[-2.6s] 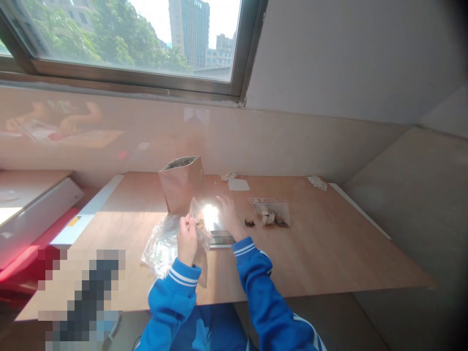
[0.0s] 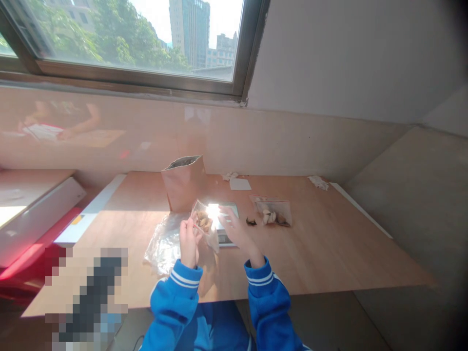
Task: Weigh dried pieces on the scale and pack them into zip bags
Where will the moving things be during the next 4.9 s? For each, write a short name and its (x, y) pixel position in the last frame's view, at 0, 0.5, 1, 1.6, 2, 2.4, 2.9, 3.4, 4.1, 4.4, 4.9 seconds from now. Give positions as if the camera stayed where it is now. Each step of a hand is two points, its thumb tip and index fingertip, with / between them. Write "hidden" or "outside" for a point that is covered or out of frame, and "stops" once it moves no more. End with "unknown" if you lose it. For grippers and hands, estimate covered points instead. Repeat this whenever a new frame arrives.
clear zip bag with red seal: (205, 225) (209, 219) (219, 231) (222, 227) (224, 228) (224, 229) (225, 230) (225, 231) (226, 233) stops
handful of tan dried slices: (204, 222) (210, 225) (218, 234) (221, 234) (224, 234) (223, 236) (225, 235) (225, 235) (226, 238) stops
left hand: (193, 217)/(193, 226) (196, 222)/(200, 219) (205, 219)/(209, 218) (201, 213)/(203, 212) (200, 215)/(202, 215) (201, 215)/(202, 216) (207, 218)/(206, 217) (205, 217)/(207, 218) (211, 222)/(210, 221) (211, 223)/(209, 222) (215, 224)/(213, 224)
right hand: (220, 217)/(216, 209) (222, 224)/(211, 217) (237, 221)/(224, 213) (248, 212)/(244, 215) (253, 216)/(245, 217) (249, 216)/(243, 220) (251, 217)/(245, 219) (247, 219)/(242, 219) (246, 222)/(243, 223) (246, 223)/(243, 224) (241, 223)/(239, 225)

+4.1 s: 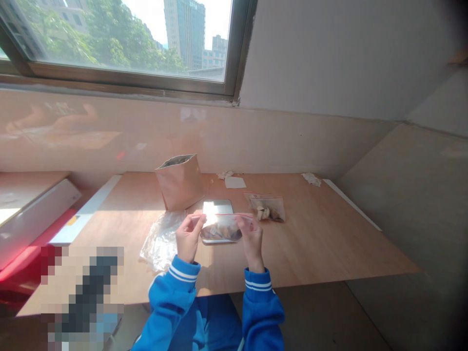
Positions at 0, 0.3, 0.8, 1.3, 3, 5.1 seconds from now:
clear zip bag with red seal: (219, 228) (219, 229) (219, 229) (221, 232) (225, 237) (278, 222)
kraft paper pouch with red label: (179, 181) (179, 181) (179, 181) (179, 181) (179, 181) (191, 210)
handful of tan dried slices: (219, 233) (219, 234) (219, 234) (221, 236) (225, 241) (278, 227)
left hand: (204, 217)/(203, 217) (204, 218)/(203, 217) (208, 219)/(206, 220) (216, 223)/(214, 224) unknown
right hand: (238, 217)/(235, 218) (238, 217)/(236, 219) (233, 218)/(231, 220) (230, 221)/(229, 222) (257, 215)/(245, 223) unknown

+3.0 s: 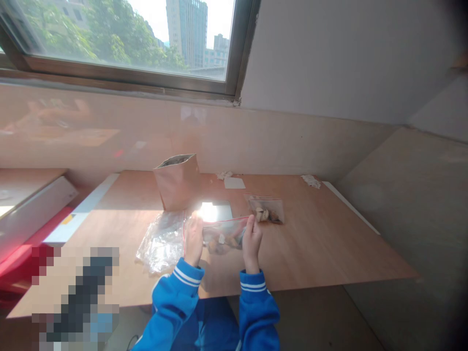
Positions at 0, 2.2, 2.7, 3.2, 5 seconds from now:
clear zip bag with red seal: (223, 238) (276, 225) stops
kraft paper pouch with red label: (178, 181) (189, 210) (188, 212) (188, 211) (185, 192)
handful of tan dried slices: (223, 243) (276, 229) stops

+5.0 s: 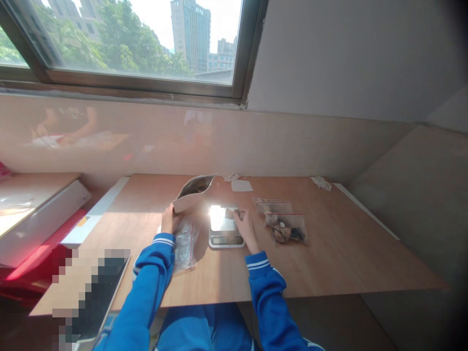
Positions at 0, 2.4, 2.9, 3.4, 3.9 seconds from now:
brown dried slice: hidden (240, 248) (244, 252) (243, 229) (234, 215)
right hand: (235, 212)/(239, 212) (244, 222)/(240, 220) (241, 252)/(238, 251) (240, 227)/(240, 230) (230, 211)/(228, 211)

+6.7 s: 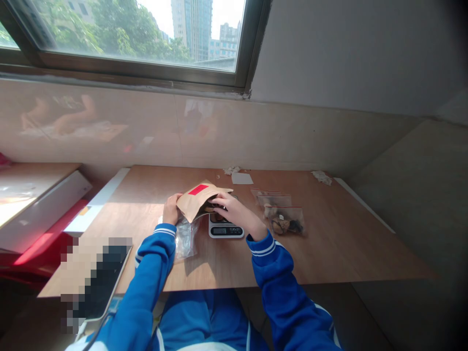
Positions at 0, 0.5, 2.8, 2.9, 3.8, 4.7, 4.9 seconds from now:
kraft paper pouch with red label: (199, 199) (198, 199) (201, 200) (200, 200) (199, 192) (199, 192) (198, 188)

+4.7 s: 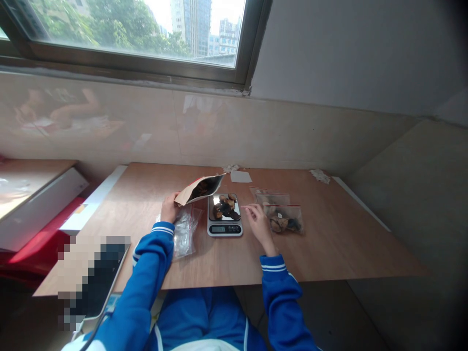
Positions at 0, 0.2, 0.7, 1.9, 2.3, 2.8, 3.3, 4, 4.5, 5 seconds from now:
kraft paper pouch with red label: (198, 190) (196, 186) (188, 177) (185, 173) stops
clear zip bag with red seal: hidden hidden hidden (186, 229) (209, 219) (199, 216) (202, 210) (203, 211) (208, 214) (208, 212)
handful of dark dried slices: (229, 211) (229, 211) (229, 211) (229, 211) (229, 211) (229, 211) (230, 209) (242, 204) (212, 206) (206, 208)
left hand: (181, 202)/(181, 194) (182, 201)/(181, 196) (181, 199)/(176, 195) (192, 228)/(187, 232) (211, 227)/(208, 232) (191, 208)/(190, 218) (195, 207)/(196, 213) (197, 208)/(197, 215) (201, 209)/(204, 212) (202, 211)/(205, 211)
right hand: (248, 209)/(241, 208) (247, 213)/(241, 213) (252, 220)/(246, 220) (251, 221)/(246, 222) (216, 226)/(213, 221) (231, 208)/(225, 209) (227, 210)/(229, 201) (241, 203)/(242, 200) (212, 208)/(208, 202) (205, 208)/(200, 202)

